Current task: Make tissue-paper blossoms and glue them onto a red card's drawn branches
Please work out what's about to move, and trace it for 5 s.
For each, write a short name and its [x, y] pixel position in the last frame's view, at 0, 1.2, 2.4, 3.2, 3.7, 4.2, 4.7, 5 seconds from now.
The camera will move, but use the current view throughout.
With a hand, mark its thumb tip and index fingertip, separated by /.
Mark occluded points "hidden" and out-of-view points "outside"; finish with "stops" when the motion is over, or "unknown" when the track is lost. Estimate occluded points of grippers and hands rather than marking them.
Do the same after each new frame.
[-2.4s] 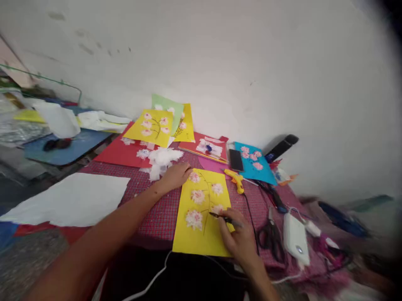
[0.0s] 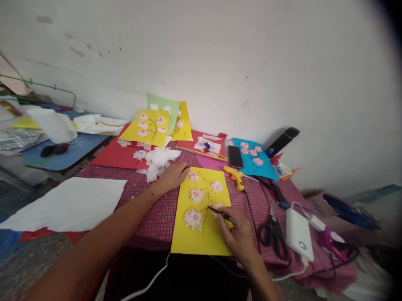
black pen: [222, 215] [222, 213] [225, 210] [220, 190] stops
right hand: [221, 217]/[218, 211] [221, 217]/[218, 209] [225, 212]/[223, 208] [220, 191]/[217, 188] [217, 187]/[215, 185] stops

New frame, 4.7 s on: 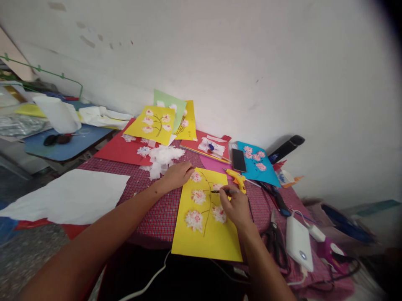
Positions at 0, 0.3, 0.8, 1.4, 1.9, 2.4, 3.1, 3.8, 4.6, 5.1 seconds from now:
black pen: [221, 192] [221, 190] [222, 190] [222, 191] [222, 179] [216, 177] [217, 168] [260, 203] [256, 213] [256, 213]
left hand: [193, 170]/[192, 172] [194, 170]/[192, 172] [193, 170]/[191, 172] [194, 170]/[191, 172] [197, 175]/[199, 174] [198, 177]/[200, 176] [200, 175]/[201, 174] [189, 165]/[193, 164] [189, 169]/[194, 165] [190, 168]/[195, 160]
right hand: [222, 191]/[220, 191] [222, 190]/[220, 190] [223, 190]/[220, 190] [224, 190]/[221, 190] [226, 181]/[224, 178] [221, 178]/[220, 176] [214, 167]/[211, 174] [253, 199]/[250, 194] [247, 240]/[242, 229] [238, 253]/[234, 239]

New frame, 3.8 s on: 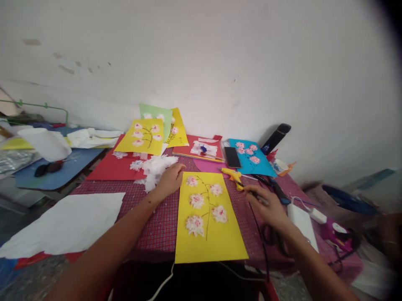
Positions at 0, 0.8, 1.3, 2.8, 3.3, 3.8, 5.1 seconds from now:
yellow card with tissue blossoms: [207, 213] [206, 213] [204, 213] [167, 154] [141, 134] [140, 138] [142, 138]
black pen: [256, 196] [255, 207] stops
right hand: [248, 194]/[244, 190] [248, 236]/[242, 226] [242, 251]/[237, 238] [198, 173]/[191, 170] [162, 149]/[161, 151] [154, 152]/[154, 154] [195, 182]/[195, 187]

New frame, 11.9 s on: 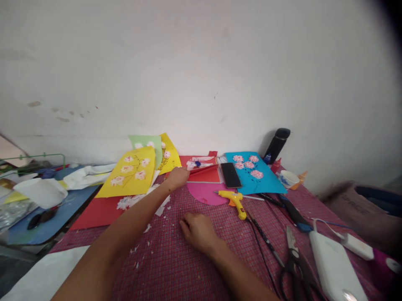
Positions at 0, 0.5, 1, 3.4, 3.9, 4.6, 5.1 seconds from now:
plain red card: [203, 174] [204, 173] hidden [209, 279] outside [225, 270] [222, 270]
stack of coloured paper sheets: [199, 164] [199, 163] hidden [193, 172] stops

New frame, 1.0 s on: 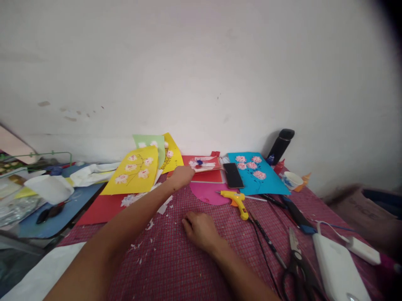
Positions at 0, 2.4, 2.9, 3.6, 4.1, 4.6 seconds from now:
plain red card: hidden [210, 277] outside [226, 268] [224, 269] [223, 271]
pile of white tissue pieces: [139, 197] [139, 197] [139, 197] [139, 197] [139, 197] [145, 205]

